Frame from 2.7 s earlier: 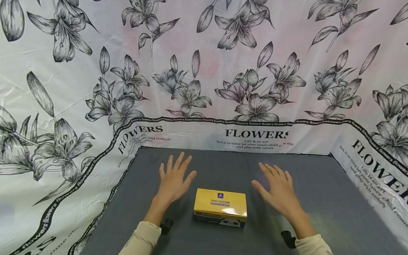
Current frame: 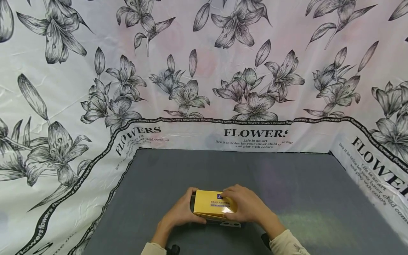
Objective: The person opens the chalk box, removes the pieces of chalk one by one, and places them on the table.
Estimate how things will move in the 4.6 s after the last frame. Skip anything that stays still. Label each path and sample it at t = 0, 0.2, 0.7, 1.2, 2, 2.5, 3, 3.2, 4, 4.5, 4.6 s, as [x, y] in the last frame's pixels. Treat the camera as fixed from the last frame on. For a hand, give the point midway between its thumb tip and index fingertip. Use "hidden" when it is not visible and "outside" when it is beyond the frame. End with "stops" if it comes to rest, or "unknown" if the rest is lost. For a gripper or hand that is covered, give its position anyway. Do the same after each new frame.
left hand: [207, 203] [207, 203] [207, 205] [207, 204] [204, 202] [206, 203] [205, 204] [205, 204] [203, 201] [213, 198] [214, 198]
right hand: [225, 204] [225, 203] [225, 195] [249, 200] [244, 196] [240, 181] [238, 182] [238, 185] [240, 183] [233, 198] [233, 198]

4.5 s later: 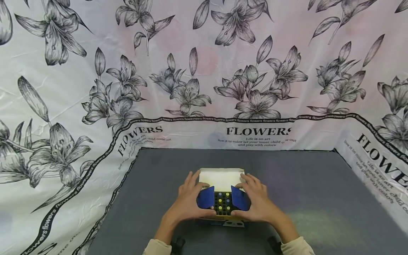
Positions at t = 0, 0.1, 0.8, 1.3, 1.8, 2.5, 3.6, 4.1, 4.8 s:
left hand: [216, 197] [216, 198] [198, 189] [193, 200] [195, 204] [194, 203] [206, 196] stops
right hand: [236, 198] [236, 198] [257, 193] [257, 206] [250, 206] [249, 206] [235, 199] stops

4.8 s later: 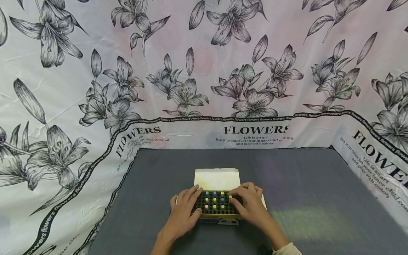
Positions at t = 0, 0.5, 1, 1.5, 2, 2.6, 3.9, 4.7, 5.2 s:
yellow chalk stick: [230, 198] [230, 198] [233, 195] [248, 190] [273, 194] [281, 212] [278, 221] stops
right hand: [233, 197] [233, 196] [237, 190] [252, 184] [278, 185] [279, 201] [276, 198] [242, 196] [228, 203]

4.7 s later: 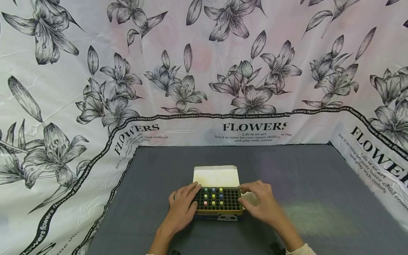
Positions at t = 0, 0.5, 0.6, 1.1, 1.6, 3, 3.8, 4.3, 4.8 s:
green chalk stick: [221, 203] [221, 203] [221, 203] [221, 203] [222, 204] [224, 199] [235, 198] [253, 197] [273, 200]
right hand: [241, 193] [226, 200] [226, 200] [224, 202] [224, 203] [227, 194] [238, 188] [254, 187] [274, 190]

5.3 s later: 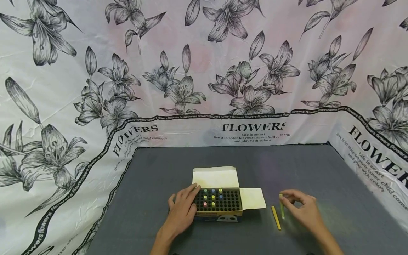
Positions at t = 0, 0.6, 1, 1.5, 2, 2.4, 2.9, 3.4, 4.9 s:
green chalk stick: [282, 207] [283, 218] stops
right hand: [281, 196] [280, 205] [281, 207] [280, 206] [276, 190] [263, 182] [237, 190] [225, 196] [223, 196]

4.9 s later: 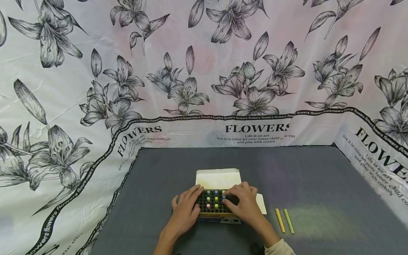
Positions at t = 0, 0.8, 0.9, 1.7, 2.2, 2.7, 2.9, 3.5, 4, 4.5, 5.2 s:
blue chalk stick: [224, 198] [225, 194] [226, 193] [248, 195] [274, 199] [292, 205] [294, 210] [296, 220] [296, 220] hidden hidden
right hand: [226, 198] [227, 193] [228, 192] [250, 188] [275, 190] [292, 196] [293, 199] [292, 208] [292, 210] [292, 207] [266, 186]

